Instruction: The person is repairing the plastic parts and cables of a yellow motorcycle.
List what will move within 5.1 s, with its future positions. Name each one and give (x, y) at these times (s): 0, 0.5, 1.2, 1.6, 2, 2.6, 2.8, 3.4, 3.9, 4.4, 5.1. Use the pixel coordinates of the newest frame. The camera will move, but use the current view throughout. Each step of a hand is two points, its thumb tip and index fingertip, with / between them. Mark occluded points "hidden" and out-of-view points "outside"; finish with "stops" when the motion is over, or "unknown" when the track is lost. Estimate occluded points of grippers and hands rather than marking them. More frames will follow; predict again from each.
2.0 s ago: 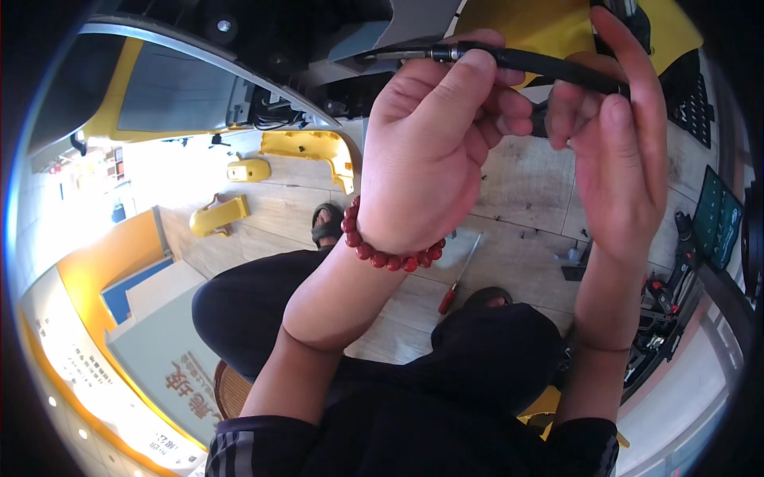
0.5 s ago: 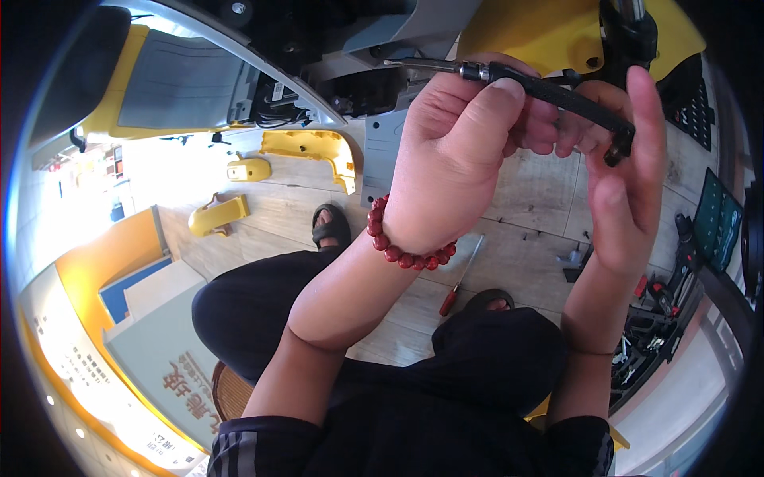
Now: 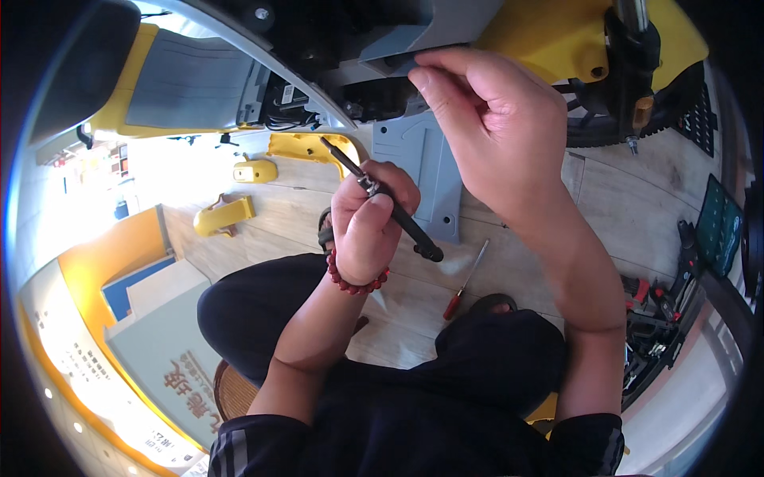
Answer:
black L-shaped socket wrench with screwdriver bit: (392, 207) (398, 217) (408, 216) (412, 219) (409, 216) (407, 212) (399, 209) stops
small dark screw: (412, 69) (393, 62) hidden hidden hidden (393, 58) hidden hidden hidden hidden hidden
left hand: (378, 204)/(399, 200) (391, 213)/(407, 214) (398, 216)/(417, 214) (401, 217)/(421, 217) (400, 213)/(420, 213) (398, 210)/(415, 209) (390, 206)/(408, 202) (385, 208)/(401, 206) (390, 212)/(406, 210) stops
right hand: (421, 84)/(423, 61) (399, 73)/(404, 60) (398, 68)/(402, 57) (392, 70)/(402, 61) (384, 71)/(398, 65) (393, 71)/(395, 60) (391, 71)/(395, 67) (389, 85)/(400, 68) (393, 74)/(398, 62) (389, 76)/(396, 67) (389, 79)/(392, 69)

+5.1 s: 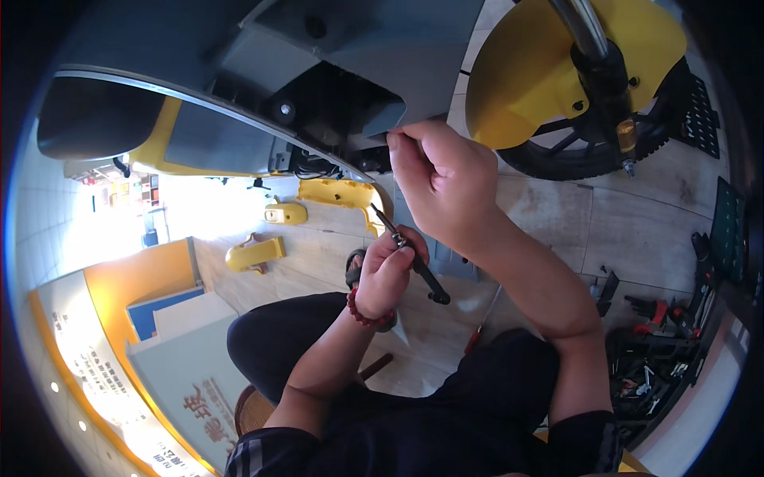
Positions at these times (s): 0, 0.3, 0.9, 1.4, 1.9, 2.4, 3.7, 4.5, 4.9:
black L-shaped socket wrench with screwdriver bit: (412, 255) (412, 255) (409, 256) (414, 259) (414, 260) (417, 263) (417, 274) (417, 264) (421, 265)
right hand: (394, 141)/(395, 133) (395, 142)/(395, 135) (387, 148)/(396, 136) (392, 148)/(395, 135) (388, 146)/(392, 135) (386, 145)/(390, 133) (373, 142)/(380, 128) (387, 148)/(394, 137) (393, 135)/(395, 126)

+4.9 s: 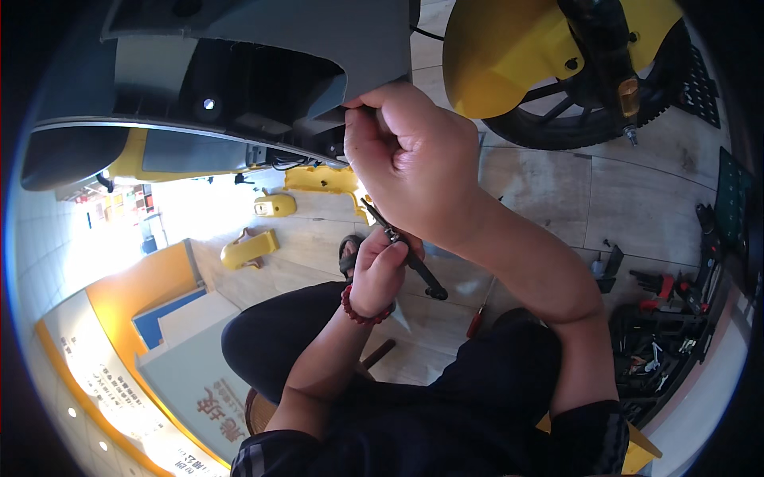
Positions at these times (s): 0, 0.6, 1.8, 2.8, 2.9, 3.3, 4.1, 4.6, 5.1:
black L-shaped socket wrench with screwdriver bit: (407, 252) (407, 249) (412, 245) (413, 245) (415, 246) (417, 247) (457, 213) (536, 100) outside
small dark screw: (346, 106) (351, 109) hidden (553, 182) stops
left hand: (396, 245)/(412, 244) (398, 246)/(414, 243) (404, 235)/(416, 237) (405, 235)/(416, 237) (408, 237)/(418, 238) (411, 236)/(424, 239) (455, 225)/(466, 204) (516, 105)/(548, 81) outside
right hand: (351, 114)/(351, 103) (361, 113)/(357, 101) (548, 190)/(551, 188) (492, 215)/(497, 206) (494, 209)/(499, 201) (498, 213)/(495, 207) (508, 276)/(485, 253) (629, 190)/(579, 157) (619, 12)/(578, 26)

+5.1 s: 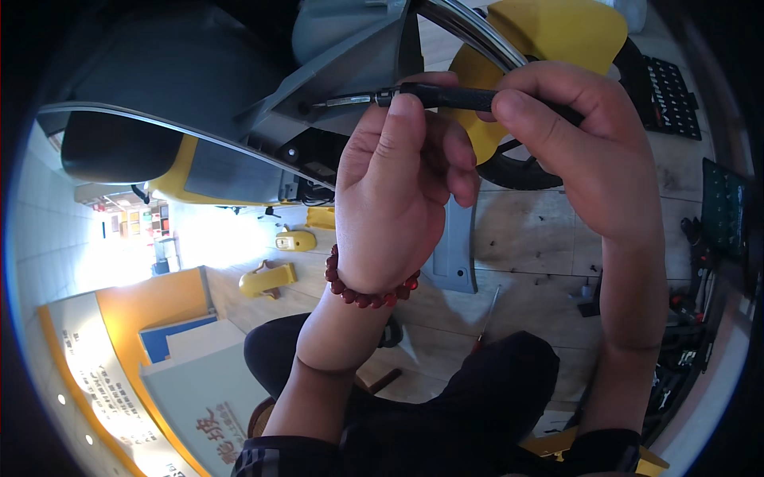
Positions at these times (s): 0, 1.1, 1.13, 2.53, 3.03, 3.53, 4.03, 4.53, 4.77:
black L-shaped socket wrench with screwdriver bit: (444, 95) (433, 62) (433, 61) (428, 75) (454, 58) (445, 72) (443, 69) (449, 78) (465, 72)
small dark screw: (306, 107) (299, 114) (298, 113) (301, 111) (302, 109) (301, 111) (308, 107) (306, 110) (321, 104)
left hand: (379, 101)/(445, 81) (345, 67)/(427, 55) (349, 65)/(431, 55) (412, 61)/(460, 49) (417, 63)/(460, 46) (423, 59)/(467, 54) (431, 59)/(469, 41) (419, 63)/(467, 33) (422, 61)/(449, 40)
right hand: (497, 103)/(488, 111) (524, 2)/(522, 43) (528, 1)/(528, 44) (567, 33)/outside (619, 72)/(568, 7) (572, 61)/outside (592, 81)/(538, 10) (638, 60)/outside (604, 67)/(565, 29)

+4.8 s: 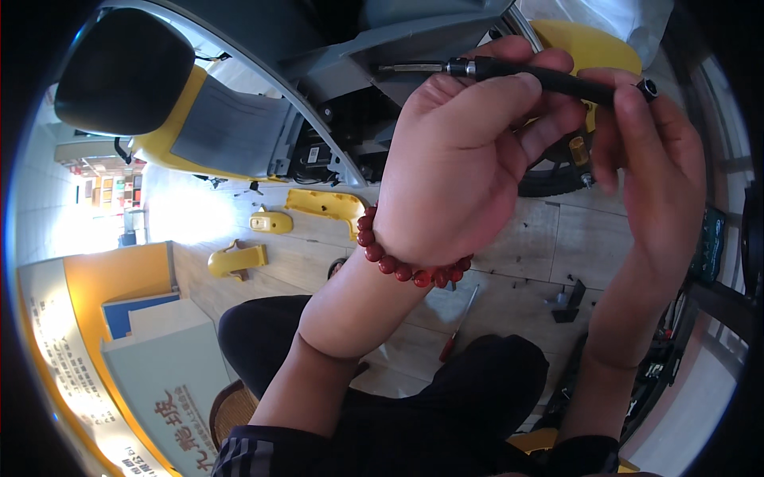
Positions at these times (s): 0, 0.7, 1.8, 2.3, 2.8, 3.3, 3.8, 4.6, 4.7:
black L-shaped socket wrench with screwdriver bit: (523, 74) (469, 212) (395, 248) (395, 251) (388, 248) (383, 247) (384, 249) (396, 266) (395, 265)
left hand: (511, 54)/(531, 45) (480, 243)/(493, 219) (397, 265)/(407, 251) (391, 263)/(401, 252) (382, 255)/(394, 241) (372, 250)/(385, 237) (373, 251)/(384, 239) (373, 247)/(391, 233) (372, 245)/(388, 232)
right hand: (630, 97)/(601, 60) (527, 95)/(510, 63) (385, 76)/(384, 60) (386, 75)/(387, 67) (376, 87)/(380, 81) (365, 84)/(369, 78) (357, 90)/(369, 79) (335, 110)/(349, 95) (337, 112)/(351, 94)

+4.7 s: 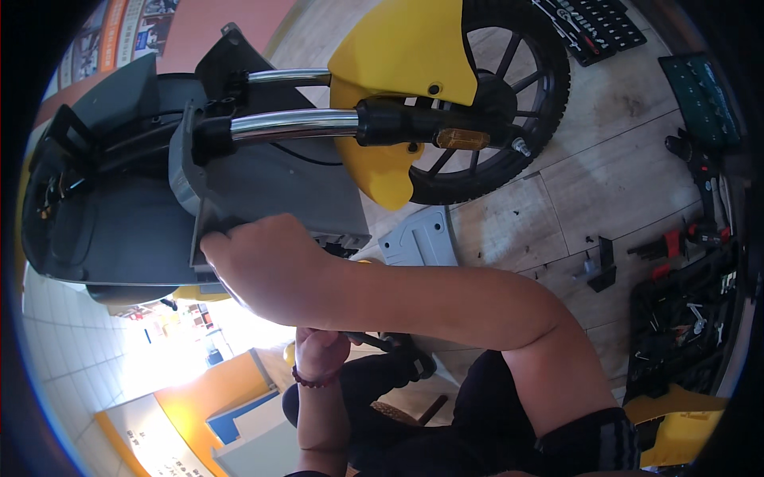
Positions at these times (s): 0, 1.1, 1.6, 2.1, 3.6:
black L-shaped socket wrench with screwdriver bit: (355, 335) (350, 331) (372, 333) (389, 322) (228, 277)
gray plastic front fairing panel: (257, 191) (257, 191) (257, 191) (257, 191) (293, 208)
left hand: (330, 327)/(337, 313) (341, 332)/(347, 321) (367, 334)/(371, 324) (388, 327)/(392, 317) (244, 252)/(218, 248)
right hand: (234, 271)/(232, 258) (422, 248)/(430, 246) (531, 194)/(533, 195) (523, 201)/(525, 200) (294, 240)/(291, 189)

